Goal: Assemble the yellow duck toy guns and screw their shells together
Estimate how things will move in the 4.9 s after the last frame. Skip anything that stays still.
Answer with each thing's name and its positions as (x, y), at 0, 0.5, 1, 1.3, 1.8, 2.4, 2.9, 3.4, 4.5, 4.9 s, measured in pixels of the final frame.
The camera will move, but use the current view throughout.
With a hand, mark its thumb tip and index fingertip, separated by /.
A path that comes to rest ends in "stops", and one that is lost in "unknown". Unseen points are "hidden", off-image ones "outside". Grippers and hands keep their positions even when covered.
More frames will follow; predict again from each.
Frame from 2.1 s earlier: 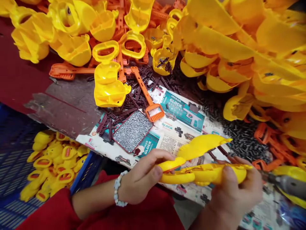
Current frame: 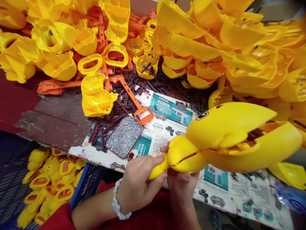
yellow duck toy gun: (225, 141) (97, 181) (152, 195) (176, 205) (179, 205) (173, 185) (173, 162) (180, 161) stops
right hand: (185, 174)/(179, 150) (171, 180)/(167, 158) (191, 149)/(181, 137) (185, 151)/(168, 147) (180, 139)/(168, 157) (223, 143)/(203, 151) (161, 178)/(164, 151) (177, 175)/(181, 153) (169, 175)/(179, 146) (169, 174)/(179, 148)

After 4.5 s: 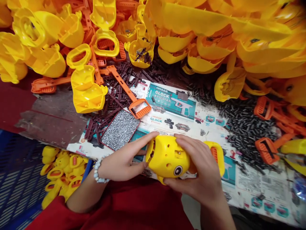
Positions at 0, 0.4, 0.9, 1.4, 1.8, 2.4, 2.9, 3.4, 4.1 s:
yellow duck toy gun: (177, 157) (177, 157) (175, 156) (175, 157) (175, 158) (175, 159) (182, 166) (181, 163) (187, 160)
left hand: (149, 163)/(158, 133) (158, 160)/(162, 137) (149, 169)/(156, 133) (147, 167)/(158, 132) (151, 165)/(161, 135) (150, 163)/(162, 136) (163, 189)/(172, 152) (181, 197)/(167, 142) (168, 161)/(162, 137)
right hand: (164, 172)/(175, 141) (164, 170)/(175, 142) (163, 168)/(173, 145) (163, 171)/(171, 145) (164, 171)/(171, 146) (165, 167)/(170, 147) (188, 163)/(185, 147) (191, 161)/(183, 150) (221, 178)/(202, 163)

